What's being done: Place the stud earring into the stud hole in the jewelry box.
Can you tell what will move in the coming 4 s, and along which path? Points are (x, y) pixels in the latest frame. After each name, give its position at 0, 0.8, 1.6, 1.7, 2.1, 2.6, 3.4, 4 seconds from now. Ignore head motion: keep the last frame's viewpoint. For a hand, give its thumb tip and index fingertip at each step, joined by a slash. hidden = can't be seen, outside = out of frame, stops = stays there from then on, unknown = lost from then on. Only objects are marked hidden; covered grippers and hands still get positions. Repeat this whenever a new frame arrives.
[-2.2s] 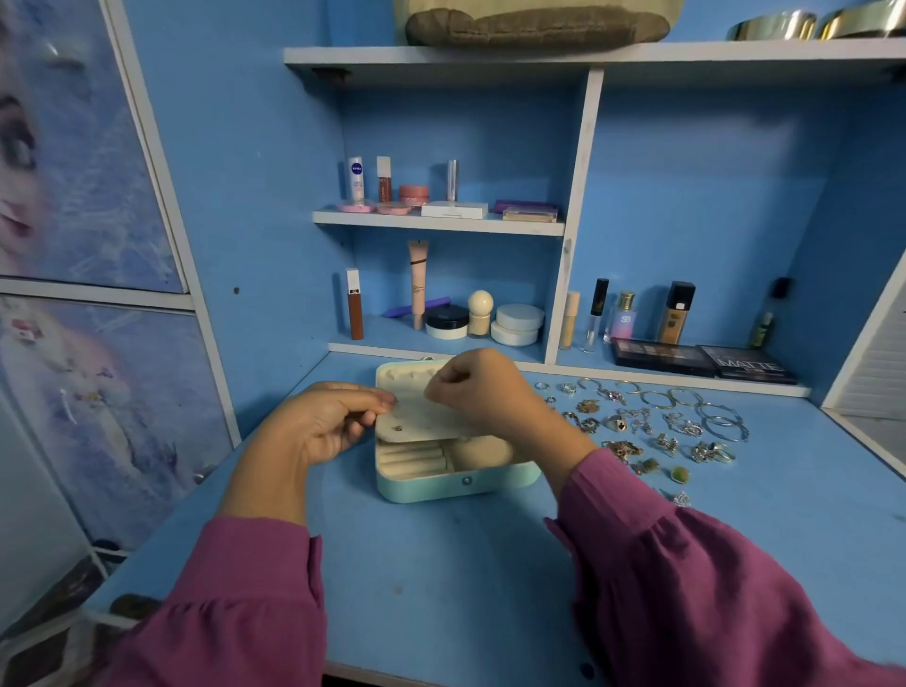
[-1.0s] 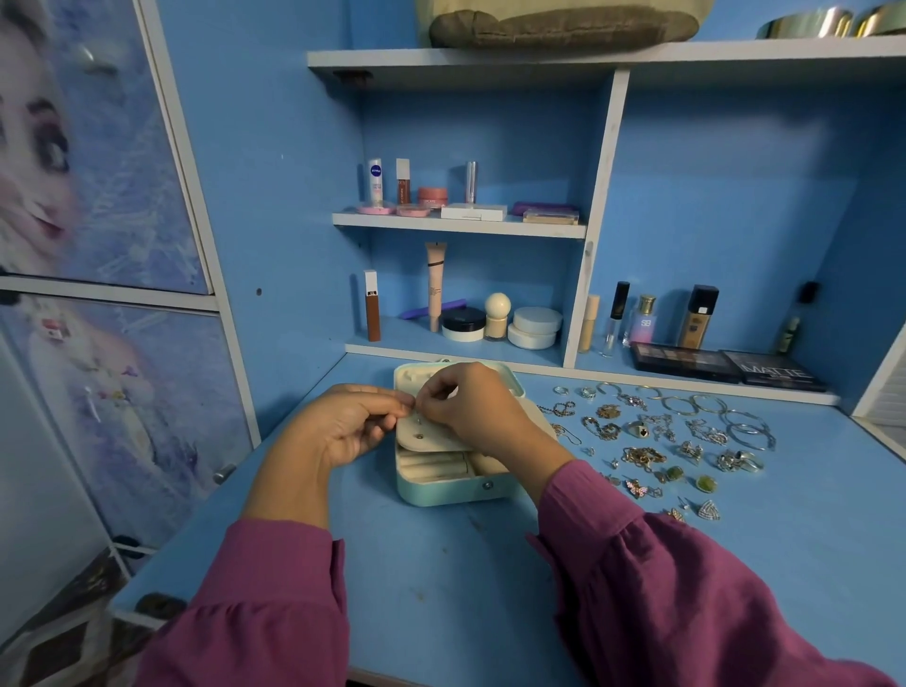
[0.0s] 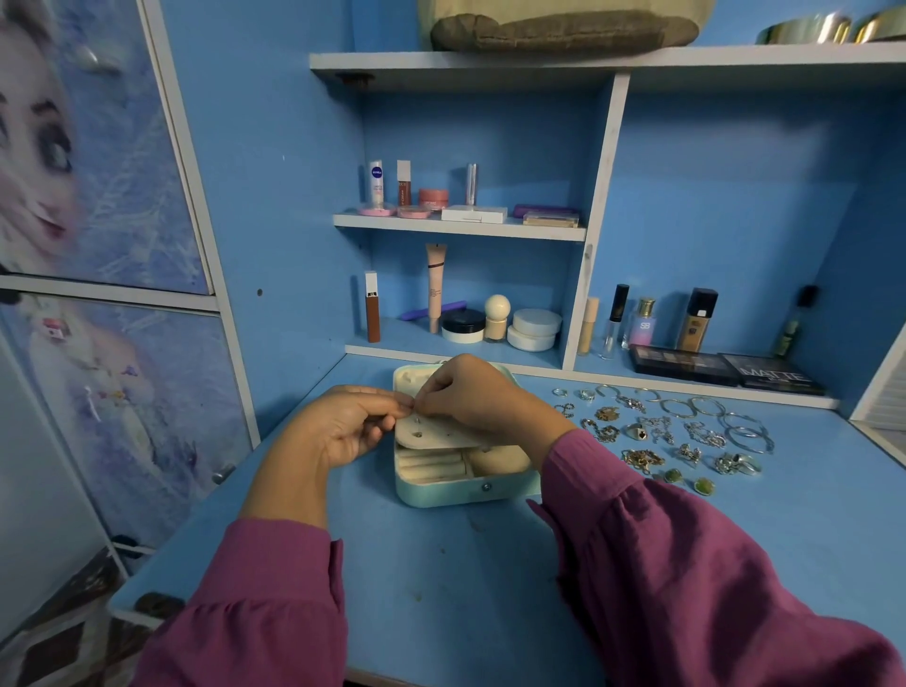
mint green jewelry box with cream earring panel: (460, 453) (459, 453) (474, 441) (475, 441) (470, 422) (467, 423) (469, 424) (444, 436)
small heart-shaped stud earring: hidden hidden hidden hidden hidden hidden (544, 415) (417, 396)
left hand: (407, 416)/(414, 403) (406, 417)/(413, 406) (399, 403)/(416, 396) (408, 405)/(414, 392) (413, 367)/(414, 372) (406, 367)/(414, 374) (403, 393)/(409, 381) (401, 393)/(409, 379)
right hand: (417, 399)/(418, 414) (415, 398)/(415, 403) (548, 382)/(541, 384) (573, 390)/(566, 393) (588, 438)/(587, 441) (604, 463)/(606, 462) (546, 412)/(553, 425) (431, 388)/(419, 392)

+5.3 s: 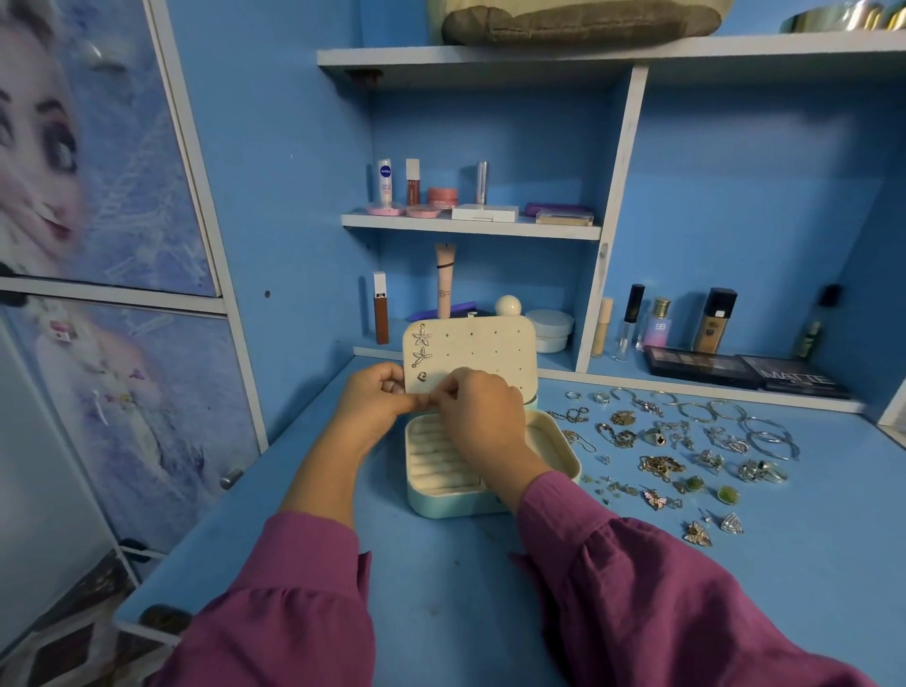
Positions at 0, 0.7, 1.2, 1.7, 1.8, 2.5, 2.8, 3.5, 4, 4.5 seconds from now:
mint green jewelry box with cream earring panel: (450, 445) (482, 426) (483, 433) (484, 445) (484, 445) (484, 445) (484, 445) (486, 446) (473, 452) (469, 453)
tiny earring back: hidden hidden hidden hidden hidden hidden hidden (581, 433) (433, 387) (424, 393)
left hand: (432, 404)/(422, 389) (428, 405)/(414, 397) (404, 393)/(423, 391) (422, 401)/(422, 397) (419, 403)/(421, 398) (419, 407)/(424, 398) stops
right hand: (441, 387)/(440, 396) (518, 389)/(510, 391) (590, 452)/(588, 450) (585, 470)/(581, 470) (587, 470)/(582, 469) (594, 468)/(592, 467) (592, 464)/(585, 464) (591, 427)/(598, 438) (442, 382)/(449, 397) (432, 387)/(441, 395)

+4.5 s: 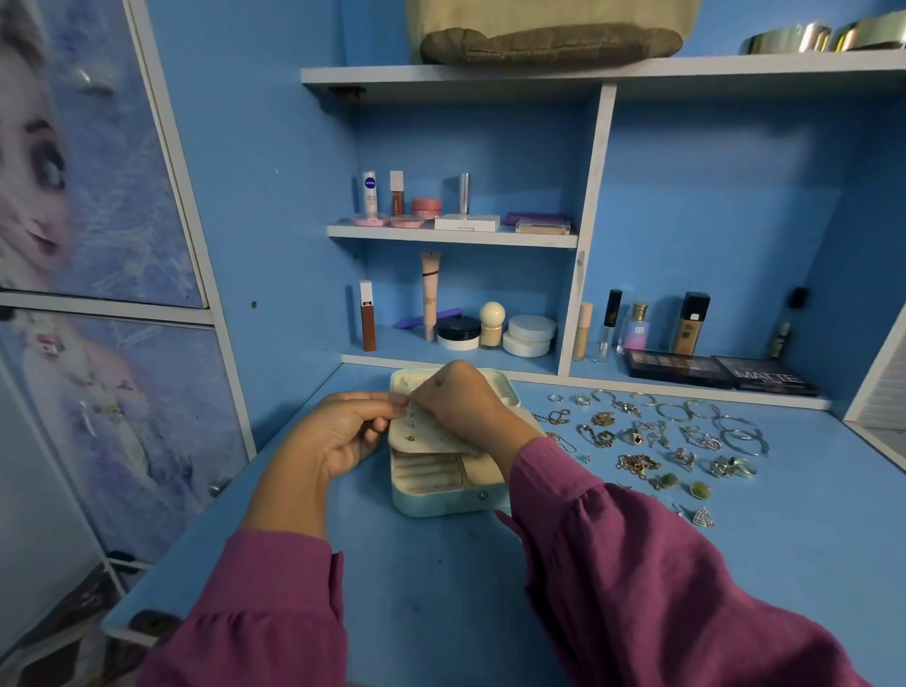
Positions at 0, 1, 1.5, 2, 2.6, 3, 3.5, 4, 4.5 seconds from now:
mint green jewelry box with cream earring panel: (453, 456) (454, 455) (450, 456) (446, 456) (470, 445) (465, 428) stops
small dark oblong stud earring: hidden hidden hidden hidden hidden hidden hidden (601, 476) (583, 430)
left hand: (404, 418)/(410, 403) (404, 418)/(409, 403) (403, 418)/(409, 403) (402, 422)/(409, 404) (410, 417)/(413, 401) (412, 394)/(409, 397) (412, 403)/(412, 401) stops
right hand: (417, 392)/(426, 400) (425, 385)/(422, 396) (414, 388)/(416, 393) (409, 387)/(415, 386) (536, 368)/(532, 378) (530, 438)/(539, 433) (561, 449)/(559, 447) (599, 474)/(602, 472) (593, 435)/(580, 434)

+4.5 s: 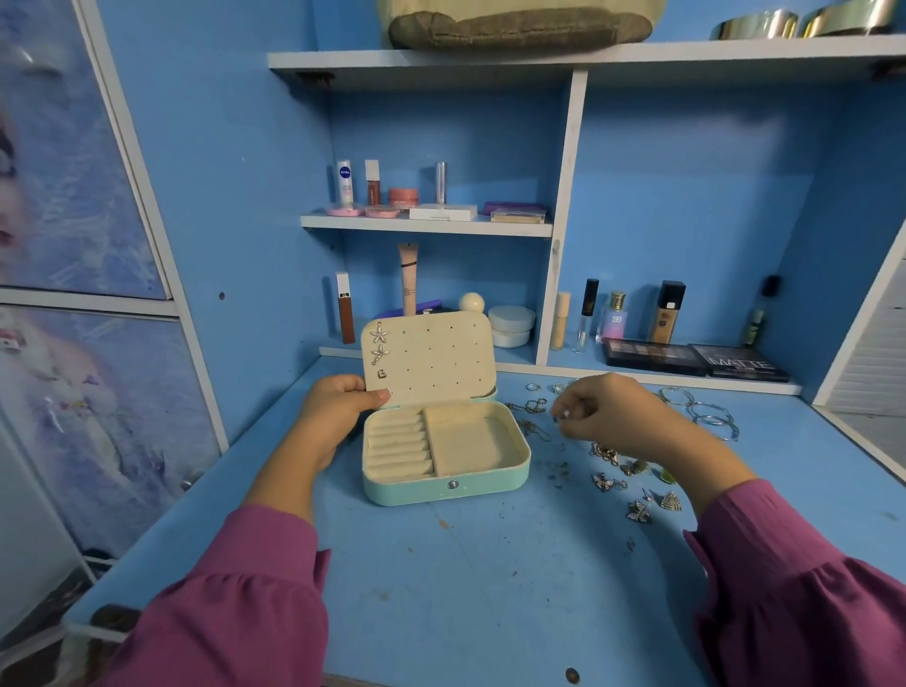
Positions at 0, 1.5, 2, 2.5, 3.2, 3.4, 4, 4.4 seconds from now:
mint green jewelry box with cream earring panel: (440, 418) (423, 421) (431, 426) (426, 437) (445, 435) stops
small dark oblong stud earring: (556, 418) (408, 336) (407, 347) hidden hidden hidden hidden hidden
left hand: (387, 395)/(388, 394) (382, 372)/(387, 368) (350, 323)/(376, 323) (374, 374)/(393, 377) (390, 441)/(408, 427) (398, 447)/(414, 431) (393, 449)/(412, 431) (402, 450)/(414, 431)
right hand: (566, 423)/(553, 422) (413, 325)/(422, 311) (412, 340)/(423, 321) (414, 374)/(423, 367) (557, 418)/(520, 391) (563, 428)/(546, 426) (543, 447)/(546, 451) (547, 416)/(547, 426)

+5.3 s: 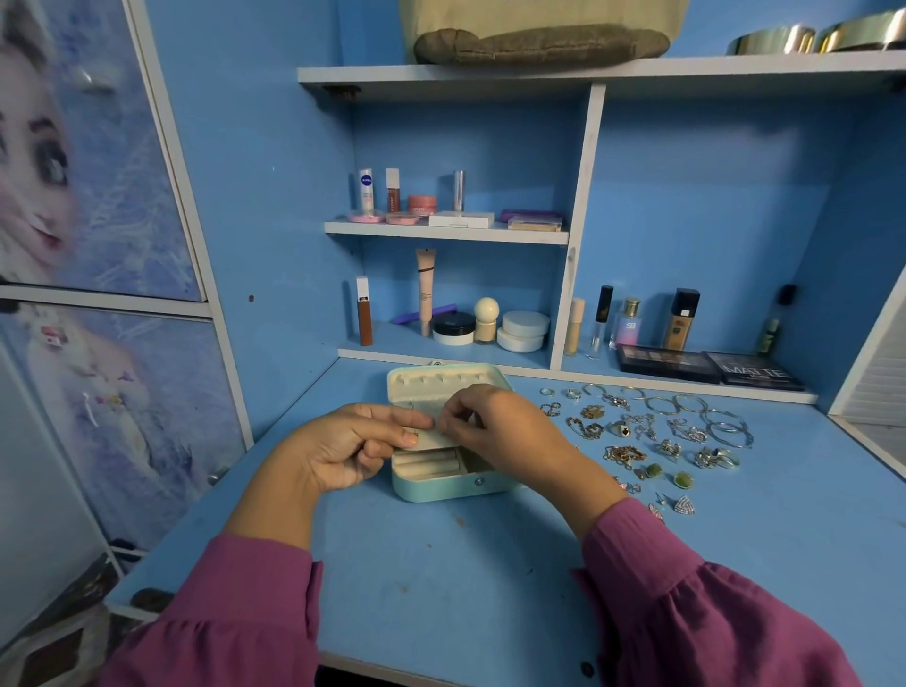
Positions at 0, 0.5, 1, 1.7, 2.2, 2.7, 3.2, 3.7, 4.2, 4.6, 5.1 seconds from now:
mint green jewelry box with cream earring panel: (450, 456) (450, 457) (450, 457) (452, 455) (451, 454) (450, 454) (450, 455) (450, 452) (467, 432) (465, 422) (458, 431)
left hand: (412, 448)/(432, 430) (413, 449)/(433, 432) (413, 449)/(433, 431) (414, 450)/(432, 431) (413, 450)/(433, 431) (413, 451)/(432, 430) (414, 452)/(435, 432) (415, 449)/(432, 434) (410, 381)/(417, 359) (401, 352)/(403, 341) (390, 346)/(390, 341)
right hand: (439, 417)/(442, 421) (441, 419)/(444, 423) (440, 421)/(442, 424) (448, 426)/(441, 429) (445, 423)/(443, 425) (442, 427)/(438, 428) (445, 425)/(444, 426) (449, 429)/(444, 429) (530, 415)/(532, 424) (535, 434)/(528, 433) (527, 446)/(523, 435)

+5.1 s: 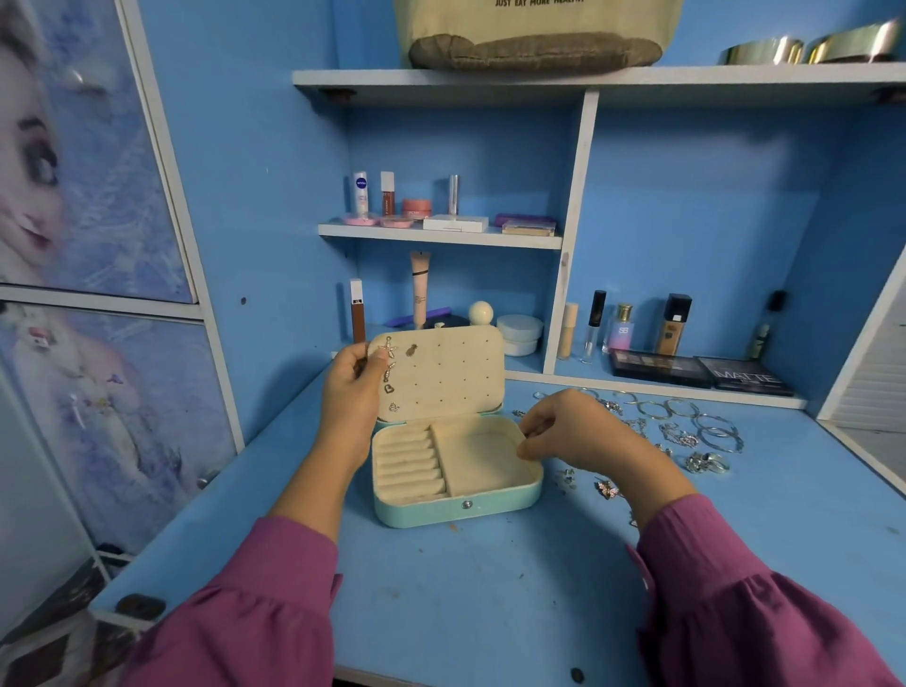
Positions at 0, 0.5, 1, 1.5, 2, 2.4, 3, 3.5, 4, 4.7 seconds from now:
mint green jewelry box with cream earring panel: (450, 435) (451, 434) (450, 434) (449, 433) (448, 433) (450, 433) (439, 436) (431, 435) (432, 434) (438, 450)
small dark oblong stud earring: hidden hidden hidden hidden (555, 445) (517, 419) (426, 379) (415, 366) (416, 367) hidden
left hand: (383, 350)/(383, 344) (414, 355)/(411, 345) (412, 354)/(407, 344) (394, 352)/(384, 340) (390, 355)/(386, 345) (390, 350)/(386, 343) (395, 368)/(388, 345) (391, 372)/(385, 342) (391, 371)/(385, 343) (388, 361)/(405, 384)
right hand: (519, 451)/(515, 439) (518, 441)/(515, 437) (542, 415)/(532, 414) (567, 441)/(559, 440) (561, 433)/(562, 441) (521, 409)/(528, 422) (430, 375)/(424, 377) (420, 359)/(417, 355) (421, 359)/(436, 322) (430, 380)/(441, 366)

